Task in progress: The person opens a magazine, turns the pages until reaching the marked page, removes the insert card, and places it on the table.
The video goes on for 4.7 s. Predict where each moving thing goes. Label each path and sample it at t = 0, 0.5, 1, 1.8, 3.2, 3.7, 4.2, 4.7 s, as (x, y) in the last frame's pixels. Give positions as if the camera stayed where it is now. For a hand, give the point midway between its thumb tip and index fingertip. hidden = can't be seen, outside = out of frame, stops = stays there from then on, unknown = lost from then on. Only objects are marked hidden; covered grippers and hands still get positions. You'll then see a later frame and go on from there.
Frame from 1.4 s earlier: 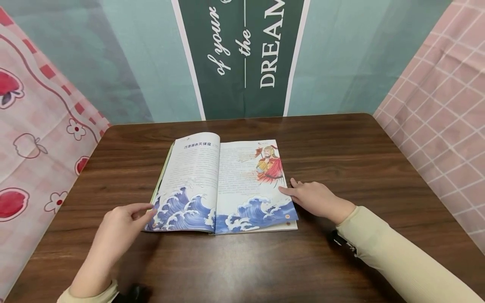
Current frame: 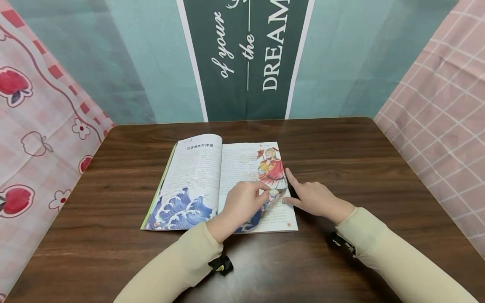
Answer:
left hand: (272, 192) (202, 183) (143, 204) (147, 222) (275, 194) (276, 186) (230, 175) (156, 195)
right hand: (291, 188) (290, 204) (291, 207) (290, 206) (291, 193) (291, 191) (291, 196) (289, 206)

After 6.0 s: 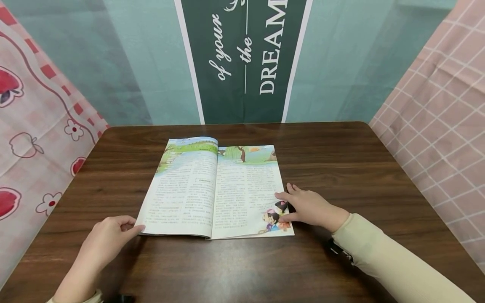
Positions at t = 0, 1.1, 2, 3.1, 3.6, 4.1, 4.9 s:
left hand: (144, 230) (155, 214) (276, 197) (211, 183) (173, 187) (148, 197) (144, 216)
right hand: (284, 210) (287, 198) (287, 198) (284, 214) (285, 212) (284, 210) (286, 201)

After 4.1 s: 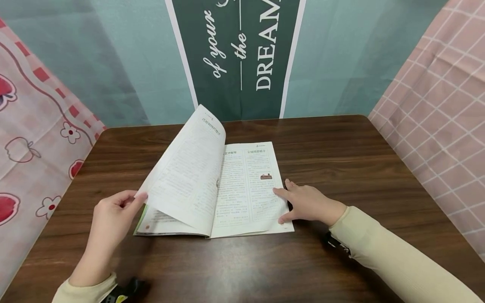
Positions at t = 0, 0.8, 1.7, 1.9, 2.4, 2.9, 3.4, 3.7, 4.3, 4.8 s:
left hand: (145, 198) (142, 218) (152, 214) (177, 204) (264, 196) (261, 190) (205, 186) (186, 190) (151, 193) (133, 204)
right hand: (282, 207) (285, 198) (287, 192) (287, 192) (286, 191) (284, 183) (284, 198) (286, 204) (285, 208) (284, 208)

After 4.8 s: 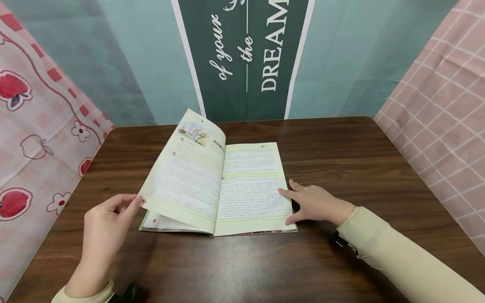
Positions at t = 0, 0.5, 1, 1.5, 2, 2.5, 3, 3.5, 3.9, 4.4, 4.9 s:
left hand: (141, 202) (142, 218) (147, 223) (148, 223) (193, 207) (265, 200) (274, 192) (254, 184) (223, 178) (172, 184) (142, 210)
right hand: (288, 209) (284, 206) (286, 199) (290, 194) (288, 194) (287, 194) (286, 195) (287, 192) (286, 208) (287, 212) (286, 212)

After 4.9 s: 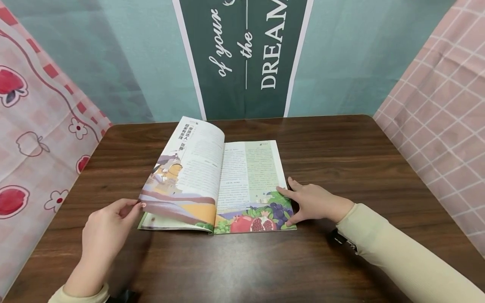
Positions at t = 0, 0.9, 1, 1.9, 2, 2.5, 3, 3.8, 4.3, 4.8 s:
left hand: (141, 206) (148, 220) (150, 219) (187, 210) (190, 210) (246, 220) (281, 218) (239, 178) (169, 185) (134, 214)
right hand: (287, 208) (285, 206) (284, 206) (290, 188) (291, 187) (289, 186) (288, 185) (286, 200) (286, 210) (285, 209)

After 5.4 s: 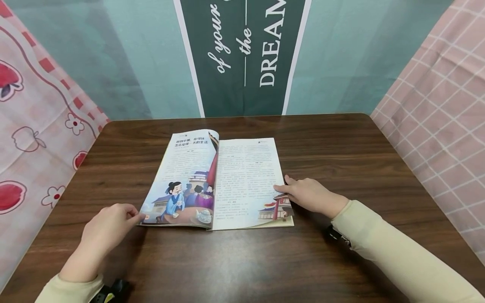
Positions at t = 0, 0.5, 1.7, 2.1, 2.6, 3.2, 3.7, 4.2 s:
left hand: (144, 222) (170, 204) (237, 180) (202, 174) (166, 180) (143, 204) (143, 218) (145, 216)
right hand: (287, 194) (286, 192) (286, 184) (285, 192) (285, 202) stops

